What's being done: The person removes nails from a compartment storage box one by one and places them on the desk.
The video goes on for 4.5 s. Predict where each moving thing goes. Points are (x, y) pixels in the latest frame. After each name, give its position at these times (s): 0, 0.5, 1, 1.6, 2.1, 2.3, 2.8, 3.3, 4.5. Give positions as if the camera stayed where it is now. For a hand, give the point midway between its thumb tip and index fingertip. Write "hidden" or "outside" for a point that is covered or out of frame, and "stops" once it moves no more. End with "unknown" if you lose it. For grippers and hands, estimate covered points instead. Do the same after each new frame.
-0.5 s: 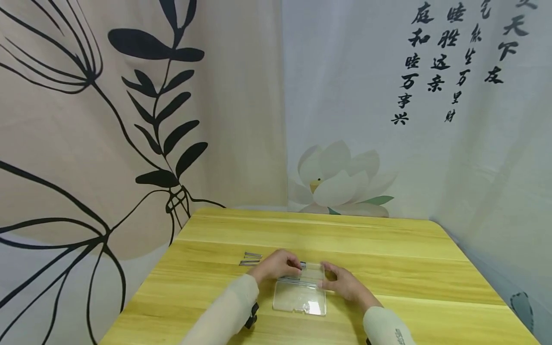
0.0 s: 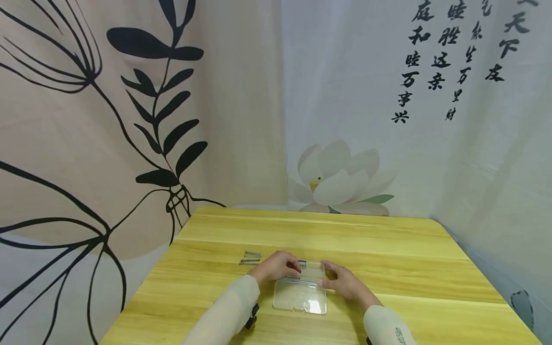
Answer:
left hand: (295, 275) (294, 276) (294, 278) (295, 278) (290, 278) (292, 278) (295, 278) (294, 279) (271, 258)

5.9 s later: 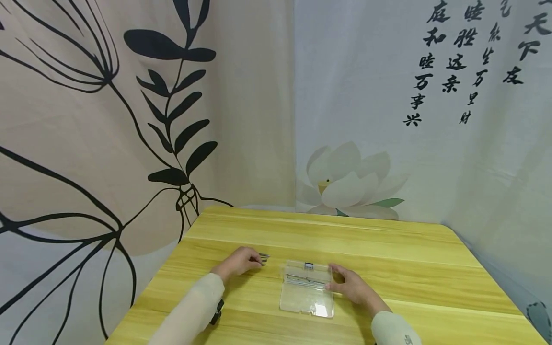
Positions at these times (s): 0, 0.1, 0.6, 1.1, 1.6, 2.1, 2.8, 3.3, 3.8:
left hand: (256, 266) (257, 265) (253, 262) (261, 257) (274, 255) (288, 256) (301, 264) (306, 272) (306, 276)

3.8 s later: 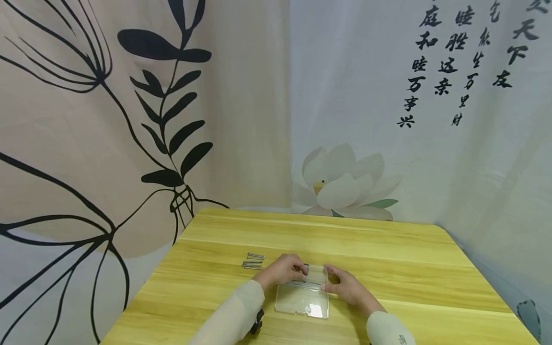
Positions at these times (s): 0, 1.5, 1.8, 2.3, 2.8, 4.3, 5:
thin dark metal nail: hidden hidden hidden hidden hidden (271, 254) (256, 260)
left hand: (301, 276) (302, 283) (302, 282) (302, 282) (301, 282) (266, 255) (245, 261)

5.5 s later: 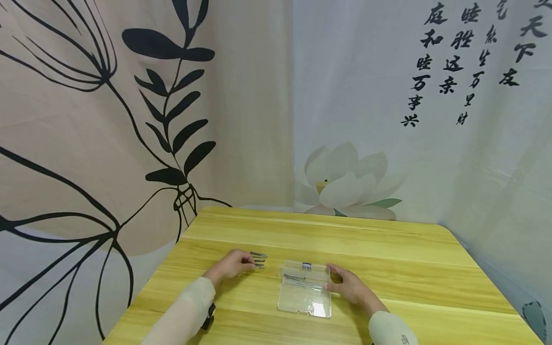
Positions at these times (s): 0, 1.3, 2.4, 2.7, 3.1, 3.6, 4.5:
thin dark metal nail: (258, 266) (249, 278) (251, 270) stops
left hand: (250, 267) (242, 271) (256, 259) (285, 262) (299, 276) (303, 280) (304, 282)

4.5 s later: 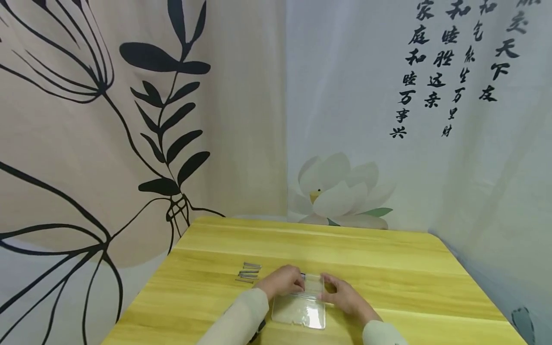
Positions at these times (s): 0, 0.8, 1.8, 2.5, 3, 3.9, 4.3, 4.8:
thin dark metal nail: hidden hidden hidden (288, 266) (253, 269) (243, 283) stops
left hand: (299, 291) (300, 292) (298, 291) (278, 267) (242, 269) (232, 280) stops

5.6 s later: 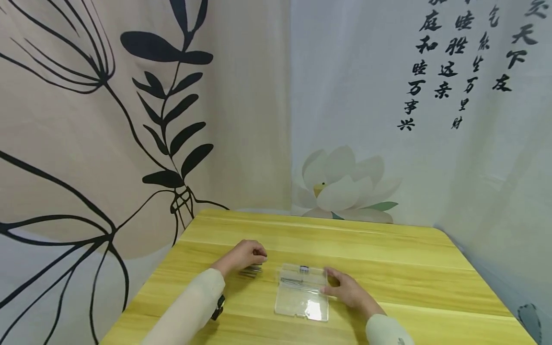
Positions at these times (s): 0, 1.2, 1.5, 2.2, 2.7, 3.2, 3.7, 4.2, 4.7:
left hand: (261, 258) (293, 268) (296, 273) (298, 279) (298, 283) stops

